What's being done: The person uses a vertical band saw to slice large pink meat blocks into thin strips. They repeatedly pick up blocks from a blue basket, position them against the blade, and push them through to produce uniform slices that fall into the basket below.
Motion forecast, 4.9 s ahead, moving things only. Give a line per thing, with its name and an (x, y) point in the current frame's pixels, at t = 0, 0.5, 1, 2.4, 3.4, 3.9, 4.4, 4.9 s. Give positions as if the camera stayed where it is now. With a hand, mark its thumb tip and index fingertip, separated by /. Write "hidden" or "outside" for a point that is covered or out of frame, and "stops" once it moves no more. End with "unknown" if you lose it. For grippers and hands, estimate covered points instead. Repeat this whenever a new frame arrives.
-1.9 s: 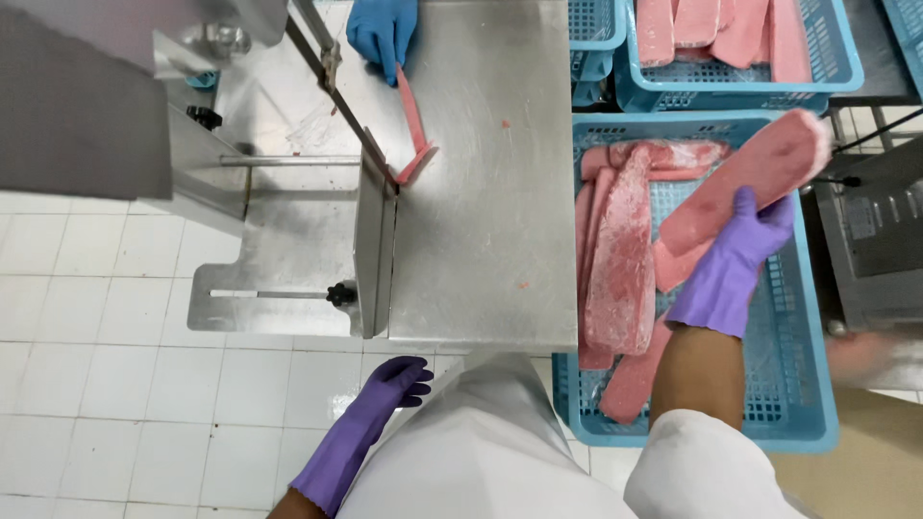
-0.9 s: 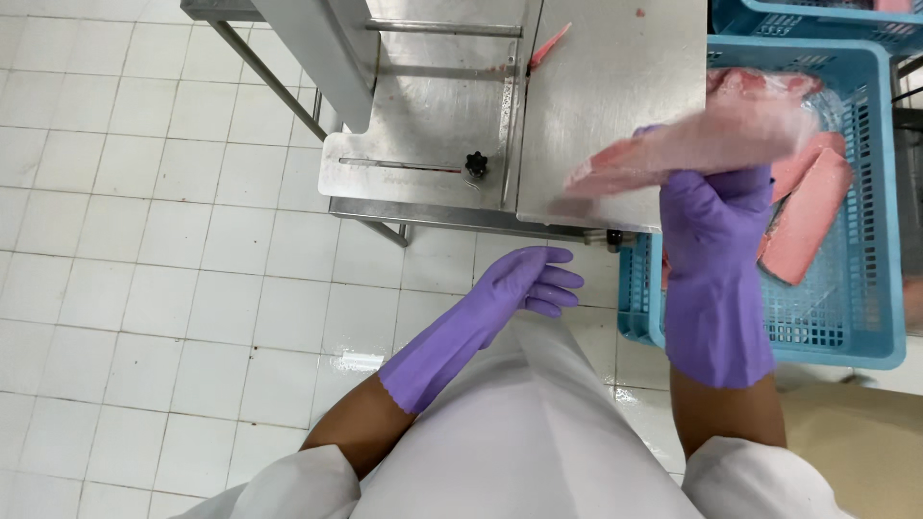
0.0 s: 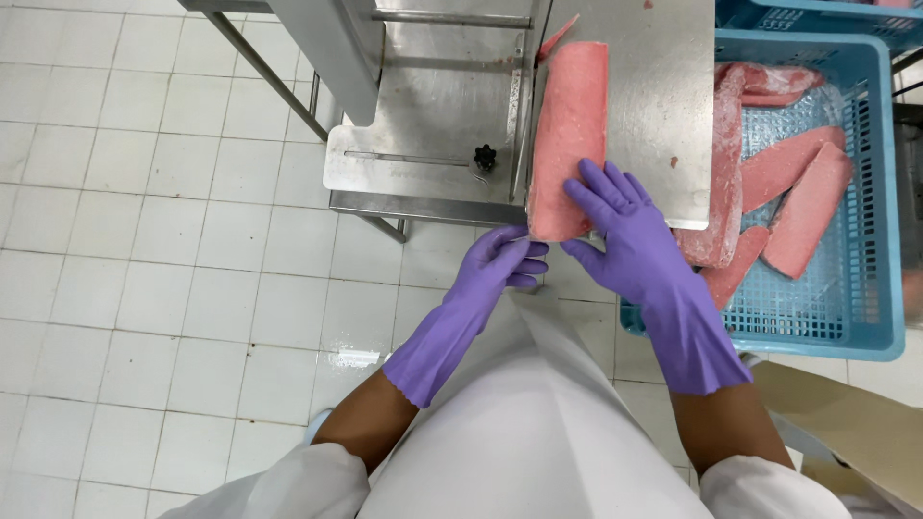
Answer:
wide pink meat slab: (568, 140) (559, 142) (590, 185) (559, 30) (553, 126) (556, 29) (558, 124) (541, 114)
left hand: (527, 243)/(529, 231) (514, 241)/(522, 233) (564, 257)/(552, 217) (518, 237)/(525, 227) (546, 212)/(552, 221) (534, 240)/(549, 237) (539, 207)/(559, 214) (536, 205)/(548, 216)
right hand: (566, 249)/(568, 189) (545, 252)/(559, 199) (587, 256)/(608, 229) (556, 102)/(559, 47) (559, 234)/(549, 185) (561, 82)/(566, 42) (560, 226)/(555, 192) (548, 220)/(535, 184)

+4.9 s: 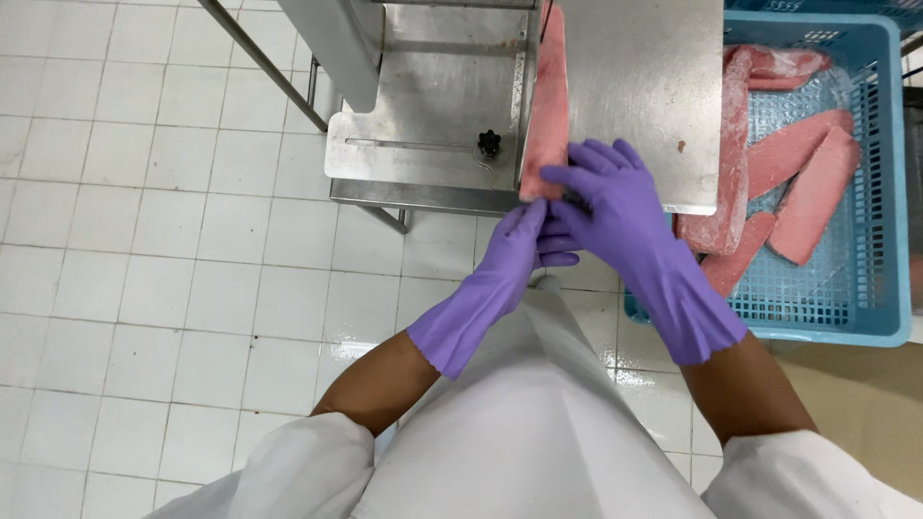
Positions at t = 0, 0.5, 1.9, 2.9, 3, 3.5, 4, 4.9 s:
wide pink meat slab: (547, 104) (555, 34) (545, 57) (529, 155) (531, 158) (539, 72) (545, 21) outside
left hand: (542, 197)/(553, 209) (520, 226)/(536, 231) (528, 214)/(552, 219) (529, 222)/(546, 219) (528, 219)/(545, 219) (523, 217)/(551, 223) (510, 223)/(531, 229) outside
right hand: (554, 213)/(541, 176) (568, 65)/(566, 36) (543, 112)/(553, 97) (525, 256)/(529, 204) (528, 256)/(525, 201) (529, 138)/(524, 111) (553, 75)/(542, 67) (654, 100)/(657, 80)

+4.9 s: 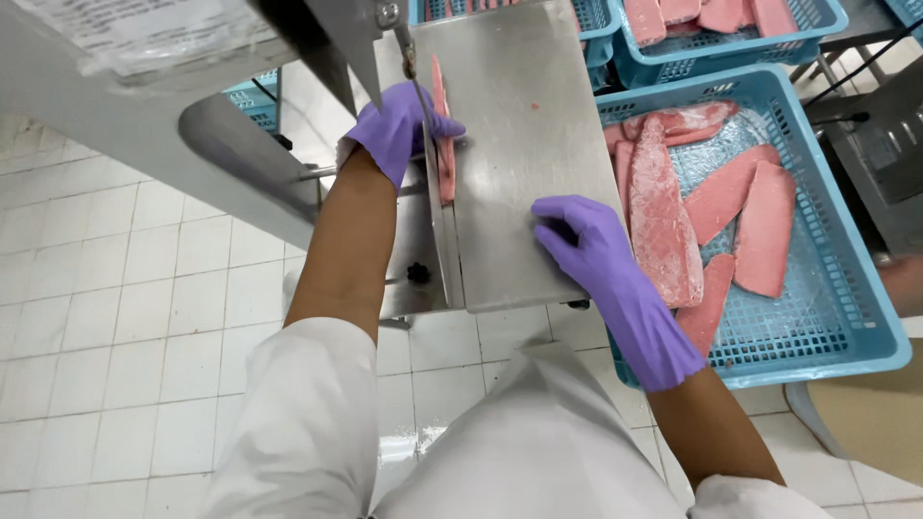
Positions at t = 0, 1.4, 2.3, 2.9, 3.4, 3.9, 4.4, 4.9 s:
wide pink meat slab: (443, 133) (456, 47) hidden hidden hidden hidden hidden hidden
broad flat pink meat slab: (764, 228) (764, 228) (764, 228) (770, 226) (756, 222) (653, 224) (545, 298) (477, 296)
long rounded pink meat slab: (725, 195) (742, 157) (705, 147) (708, 175) stops
left hand: (471, 125)/(432, 124) (393, 218)/(382, 199) (400, 216)/(390, 194) (396, 217)/(392, 199) (391, 230)/(390, 215) (485, 343)/(463, 307) (533, 376)/(534, 357) (473, 357)/(478, 352)
right hand: (536, 224)/(532, 208) (695, 184)/(746, 174) (678, 147)/(679, 131) (746, 229)/(809, 215) (751, 219)/(763, 207) (676, 250)/(599, 249) (548, 303)/(565, 272) (497, 406)/(476, 359)

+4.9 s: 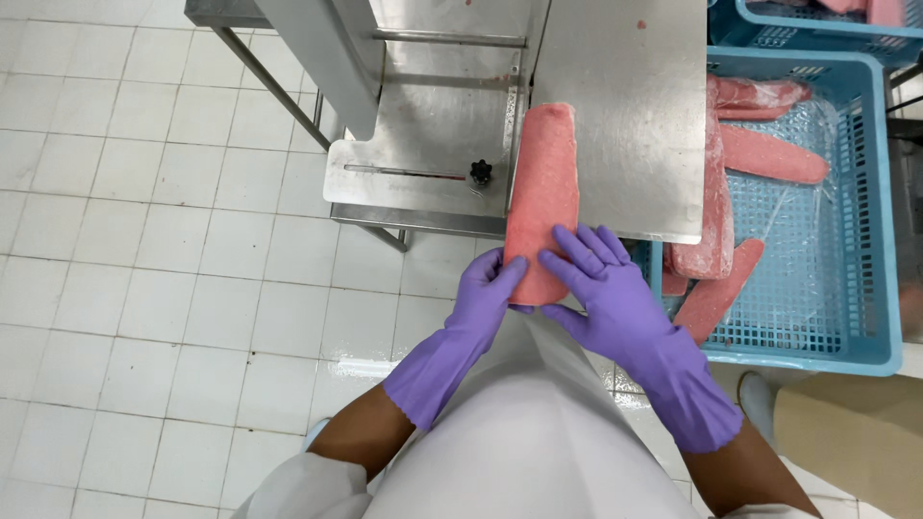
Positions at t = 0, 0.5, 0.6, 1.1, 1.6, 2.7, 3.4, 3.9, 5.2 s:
broad flat pink meat slab: (542, 202) (549, 69) (551, 44) (554, 21) outside (549, 64) (551, 154) (538, 87) (531, 79)
left hand: (527, 259)/(528, 258) (527, 250)/(528, 238) (522, 256)/(527, 245) (525, 233)/(532, 231) (520, 255)/(528, 249) (542, 232)/(555, 238) (531, 224)/(552, 235) (539, 225)/(555, 233) (525, 226)/(546, 233)
right hand: (542, 311)/(538, 258) (553, 166)/(550, 103) (558, 127)/(555, 70) (563, 131)/(565, 97) (566, 59)/(557, 10) (557, 152)/(552, 115) (557, 251)/(549, 213) (538, 191)/(531, 152) (530, 160)/(529, 121)

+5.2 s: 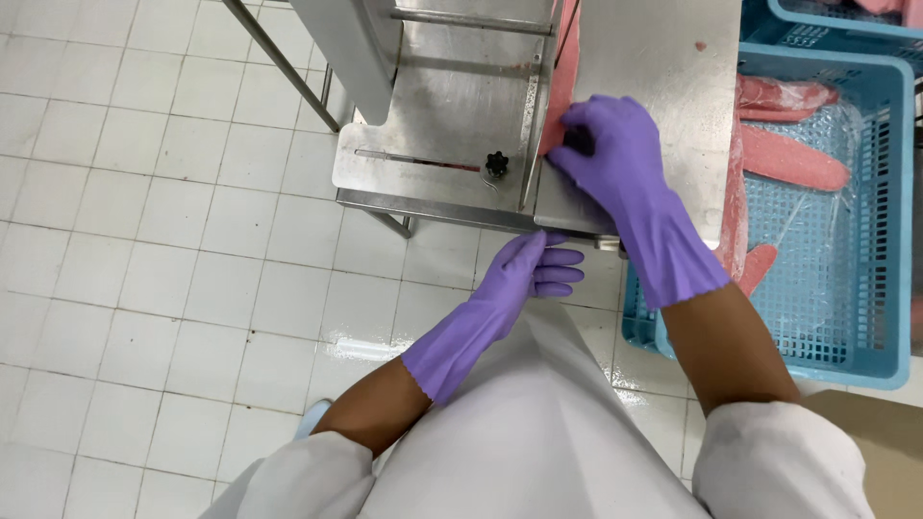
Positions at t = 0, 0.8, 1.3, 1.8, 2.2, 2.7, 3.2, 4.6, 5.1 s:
broad flat pink meat slab: (561, 75) (567, 39) (593, 35) (541, 168) (547, 122) (568, 47) (575, 2) outside hidden
tapered frosty pink meat slab: (754, 268) (754, 268) (754, 268) (754, 268) (754, 268) (754, 268) (754, 268) (868, 140) (597, 202)
left hand: (544, 228)/(564, 236) (525, 232)/(543, 237) (522, 243)/(537, 248) (539, 253)/(552, 247) (515, 232)/(523, 229) outside outside (571, 205)/(601, 203) (572, 269)/(572, 268)
right hand: (552, 159)/(555, 119) (576, 43)/(562, 8) (622, 69)/(588, 28) (549, 228)/(532, 193) (557, 146)/(544, 131) (551, 137)/(550, 134) (699, 153)/(705, 146) (760, 217)/(752, 195) (600, 232)/(587, 198)

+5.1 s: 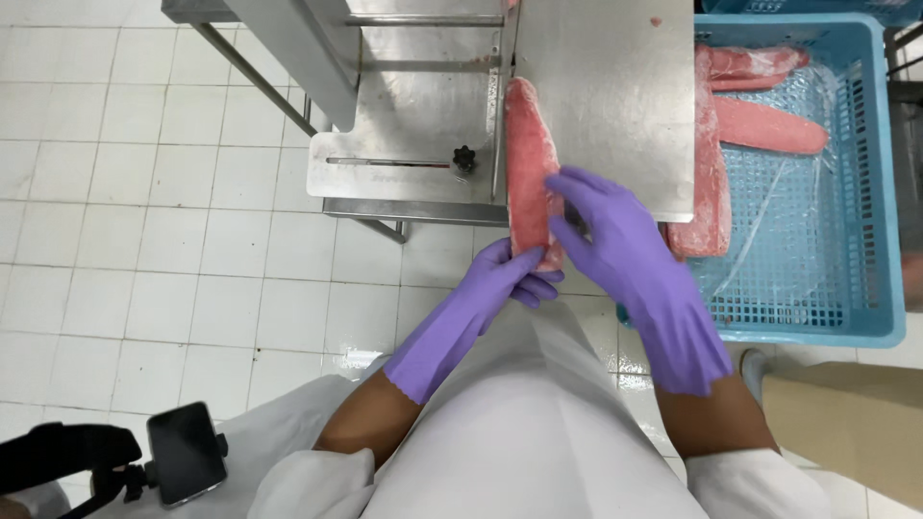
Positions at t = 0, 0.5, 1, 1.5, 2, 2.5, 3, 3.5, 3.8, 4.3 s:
tapered frosty pink meat slab: (532, 176) (490, 166) (473, 154) (460, 220) (457, 235) (467, 246) (465, 257) (450, 261) (458, 258) (460, 263)
left hand: (543, 252)/(546, 251) (519, 235)/(525, 239) (503, 244)/(514, 242) (495, 262)/(501, 256) (491, 262)/(495, 257) (496, 270)/(500, 263) (497, 277)/(499, 271) stops
right hand: (563, 211)/(548, 180) (521, 267)/(517, 216) (521, 243)/(515, 193) (517, 248)/(514, 212) (514, 250)/(514, 213) (520, 248)/(517, 213) (520, 250)/(515, 215) (512, 240)/(512, 203) (516, 241)/(517, 204) (518, 244)/(517, 209)

